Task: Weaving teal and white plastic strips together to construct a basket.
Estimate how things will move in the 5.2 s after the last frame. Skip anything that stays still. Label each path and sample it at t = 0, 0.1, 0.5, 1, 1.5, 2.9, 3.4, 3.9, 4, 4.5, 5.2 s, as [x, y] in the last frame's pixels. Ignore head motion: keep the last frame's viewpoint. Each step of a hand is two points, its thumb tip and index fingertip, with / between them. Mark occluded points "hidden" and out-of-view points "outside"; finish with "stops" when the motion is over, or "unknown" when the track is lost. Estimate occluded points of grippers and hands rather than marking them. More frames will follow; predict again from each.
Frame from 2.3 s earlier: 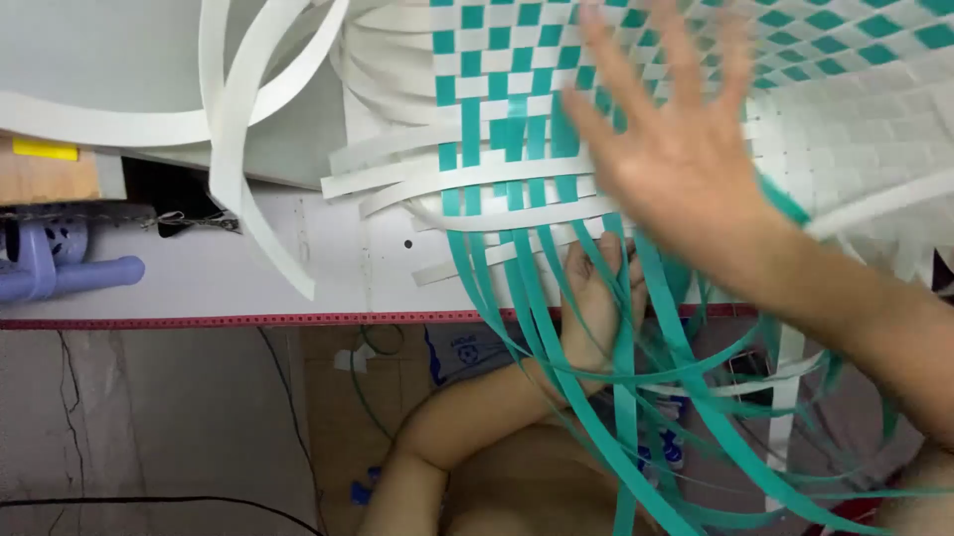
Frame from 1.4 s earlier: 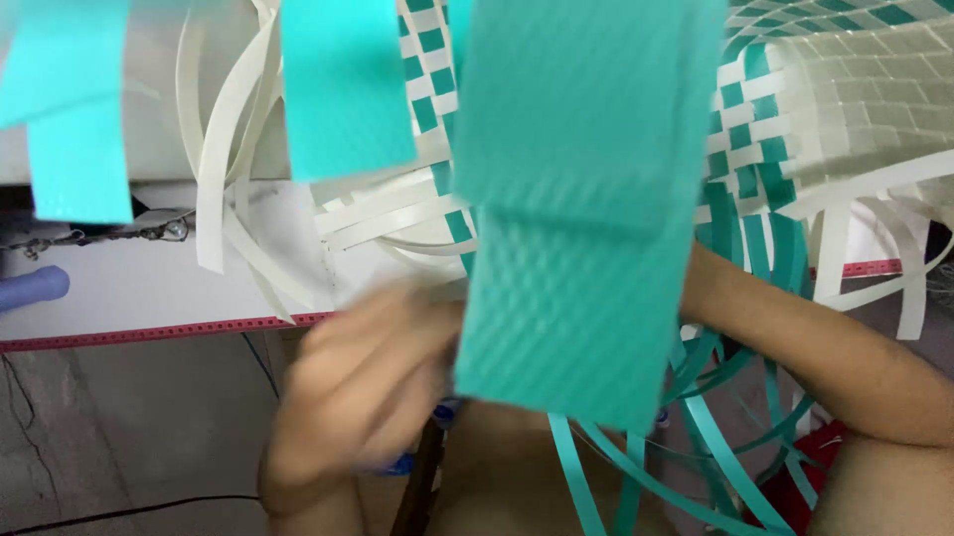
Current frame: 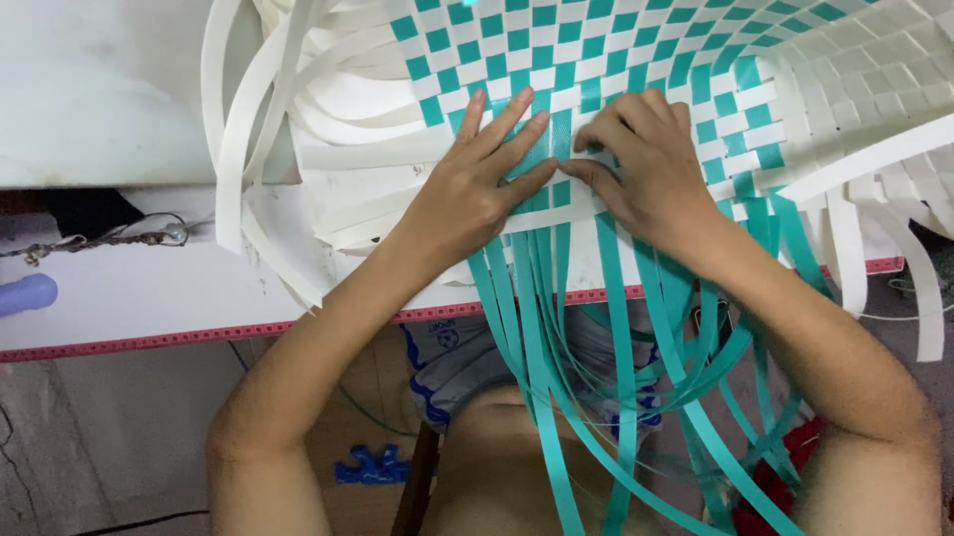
teal and white woven basket: [626, 89] [624, 83] [629, 82] [624, 61] [625, 60] [627, 91] [637, 99] [634, 105] [634, 106] [638, 102] [647, 110]
left hand: [520, 168]/[558, 163] [520, 171]/[555, 163] [530, 173]/[541, 167] [541, 176]/[547, 167] [529, 161]/[552, 140] [531, 205]/[567, 158] [541, 272]/[532, 259] [541, 204]/[558, 169] [539, 200]/[558, 165] [534, 201]/[556, 157] [534, 197]/[559, 152]
right hand: [560, 161]/[582, 147] [579, 147]/[578, 135] [578, 155]/[579, 139] [573, 159]/[585, 156] [588, 149]/[584, 161] [597, 206]/[578, 171] [607, 201]/[576, 164] [579, 240]/[563, 212] [578, 240]/[565, 213] [595, 315]/[576, 247] [616, 297]/[592, 268]

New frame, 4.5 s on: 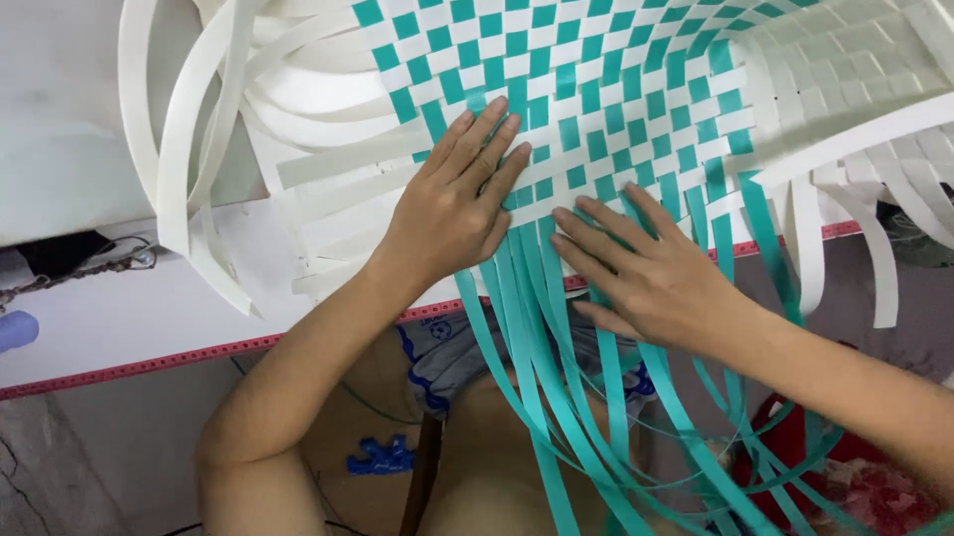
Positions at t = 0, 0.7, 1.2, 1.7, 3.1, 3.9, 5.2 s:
teal and white woven basket: [611, 89] [621, 99] [636, 92] [631, 110] [629, 95] [622, 82] [620, 83]
left hand: [509, 193]/[531, 148] [510, 189]/[534, 143] [499, 173]/[542, 145] [502, 176]/[556, 133] [534, 178]/[554, 158] [534, 189]/[543, 149] [527, 189]/[543, 151]
right hand: [574, 305]/[553, 239] [595, 287]/[571, 261] [562, 296]/[548, 244] [579, 290]/[556, 258] [584, 282]/[552, 267] [530, 195]/[553, 152] [574, 156]/[617, 178]

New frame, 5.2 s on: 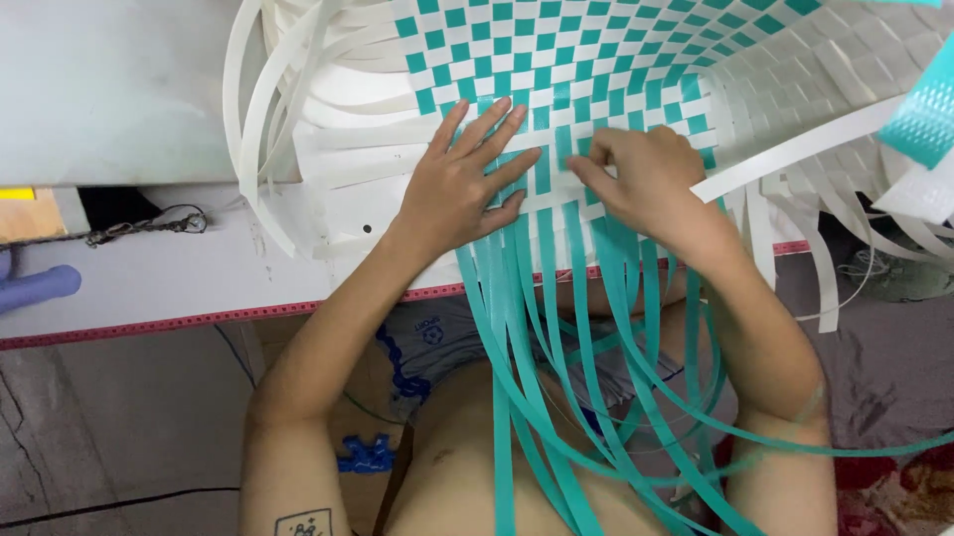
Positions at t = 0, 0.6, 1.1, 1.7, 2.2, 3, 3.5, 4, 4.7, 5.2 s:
teal and white woven basket: [608, 101] [604, 101] [600, 101] [601, 101] [601, 103] [600, 99] [594, 103] [596, 102] [602, 116] [576, 114]
left hand: [526, 185]/[542, 152] [526, 184]/[539, 150] [527, 179]/[532, 151] [524, 177]/[527, 159] [527, 172]/[521, 161] [506, 174]/[496, 186] [345, 162]/[343, 177] [297, 244]/[301, 225] [504, 196]/[514, 153] [518, 205]/[532, 162]
right hand: [568, 160]/[602, 181] [563, 144]/[589, 155] [564, 143]/[583, 166] [551, 138]/[568, 167] [552, 136]/[579, 169] [595, 115]/[570, 149] [536, 181]/[539, 155] [529, 195]/[520, 166] [538, 216]/[539, 181] [546, 209]/[541, 170]

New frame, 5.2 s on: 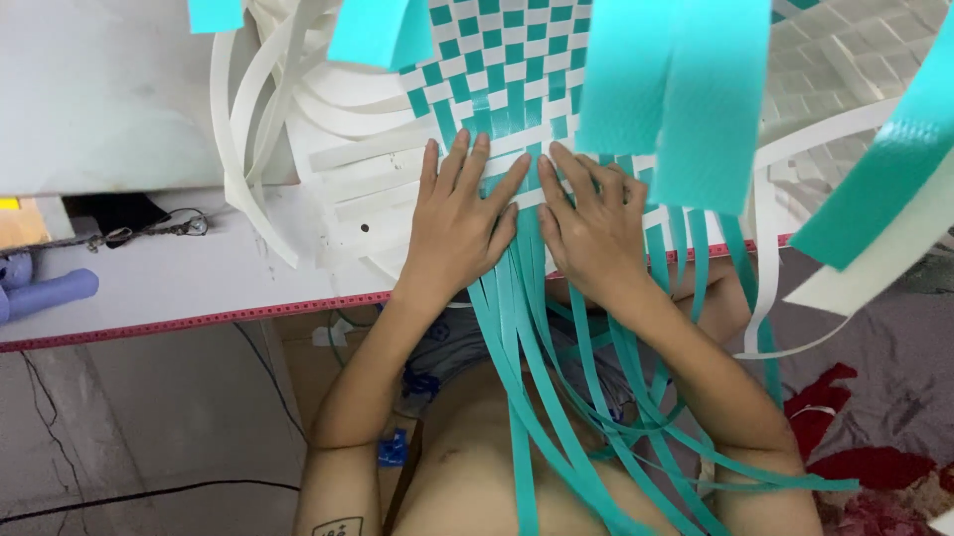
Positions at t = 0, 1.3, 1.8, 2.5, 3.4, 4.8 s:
teal and white woven basket: [574, 104] [598, 102] [594, 95] [588, 87] [593, 100] [595, 101]
left hand: [517, 199]/[529, 155] [514, 204]/[521, 143] [516, 205]/[518, 141] [527, 204]/[517, 141] [511, 210]/[503, 181] [502, 202]/[504, 141]
right hand: [545, 203]/[539, 163] [547, 174]/[545, 159] [549, 167]/[555, 165] [606, 177]/[620, 186] [531, 207]/[521, 165] [537, 208]/[527, 162]

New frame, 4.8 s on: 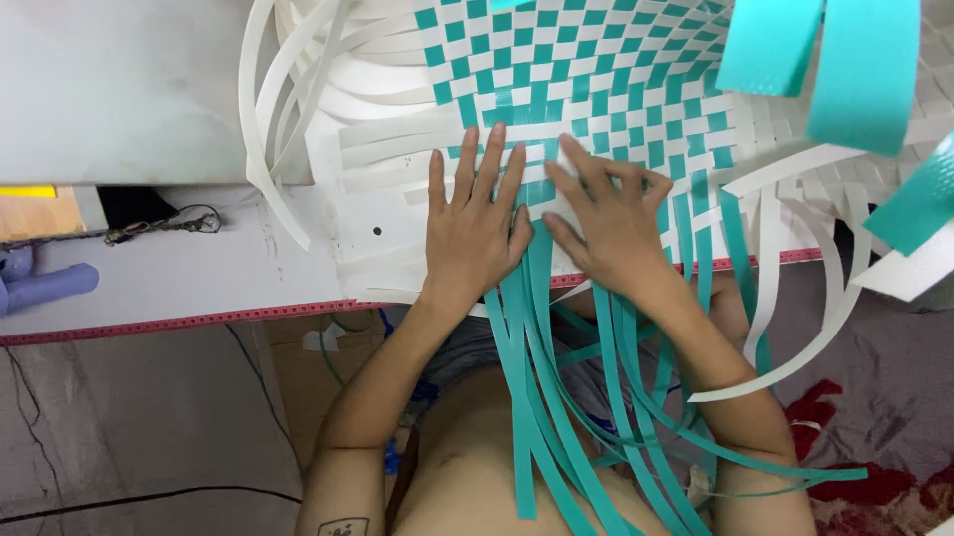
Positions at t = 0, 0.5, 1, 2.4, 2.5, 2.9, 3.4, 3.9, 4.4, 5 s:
left hand: [520, 204]/[526, 143] [524, 207]/[525, 148] [521, 206]/[544, 155] [526, 208]/[529, 146] [527, 206]/[535, 146] [527, 204]/[539, 142] [526, 204]/[536, 141] [525, 205]/[532, 139] [525, 204]/[525, 136] [535, 181]/[523, 119]
right hand: [554, 212]/[547, 165] [552, 189]/[558, 141] [560, 188]/[559, 135] [579, 179]/[566, 138] [581, 181]/[565, 135] [572, 205]/[545, 167] [562, 225]/[545, 185] [556, 218]/[549, 167] [557, 215]/[554, 168] [558, 174]/[563, 124]

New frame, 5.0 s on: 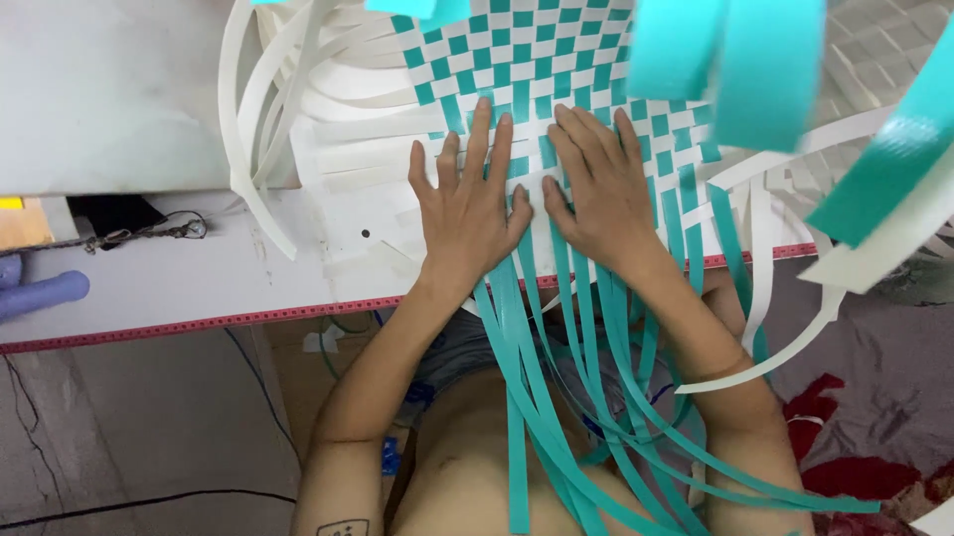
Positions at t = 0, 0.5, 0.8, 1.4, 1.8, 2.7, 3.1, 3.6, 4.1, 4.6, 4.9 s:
teal and white woven basket: [605, 101] [604, 102] [603, 101] [604, 104] [605, 105] [605, 114] [609, 112] [609, 108] [606, 107] [613, 139] [606, 172]
left hand: [522, 182]/[507, 119] [524, 178]/[531, 124] [522, 175]/[535, 129] [522, 190]/[546, 144] [521, 193]/[547, 144] [545, 189]/[553, 141] [541, 185]/[552, 139] [532, 170]/[549, 143] [529, 170]/[546, 144] [528, 165]/[546, 149] [523, 154]/[538, 137]
right hand: [544, 174]/[548, 124] [553, 187]/[549, 151] [560, 186]/[550, 147] [564, 196]/[555, 172] [554, 196]/[549, 170] [574, 300]/[566, 258] [565, 270]/[556, 227] [560, 270]/[561, 232] [545, 234]/[554, 191] [590, 424]/[570, 390] [623, 483]/[600, 455]

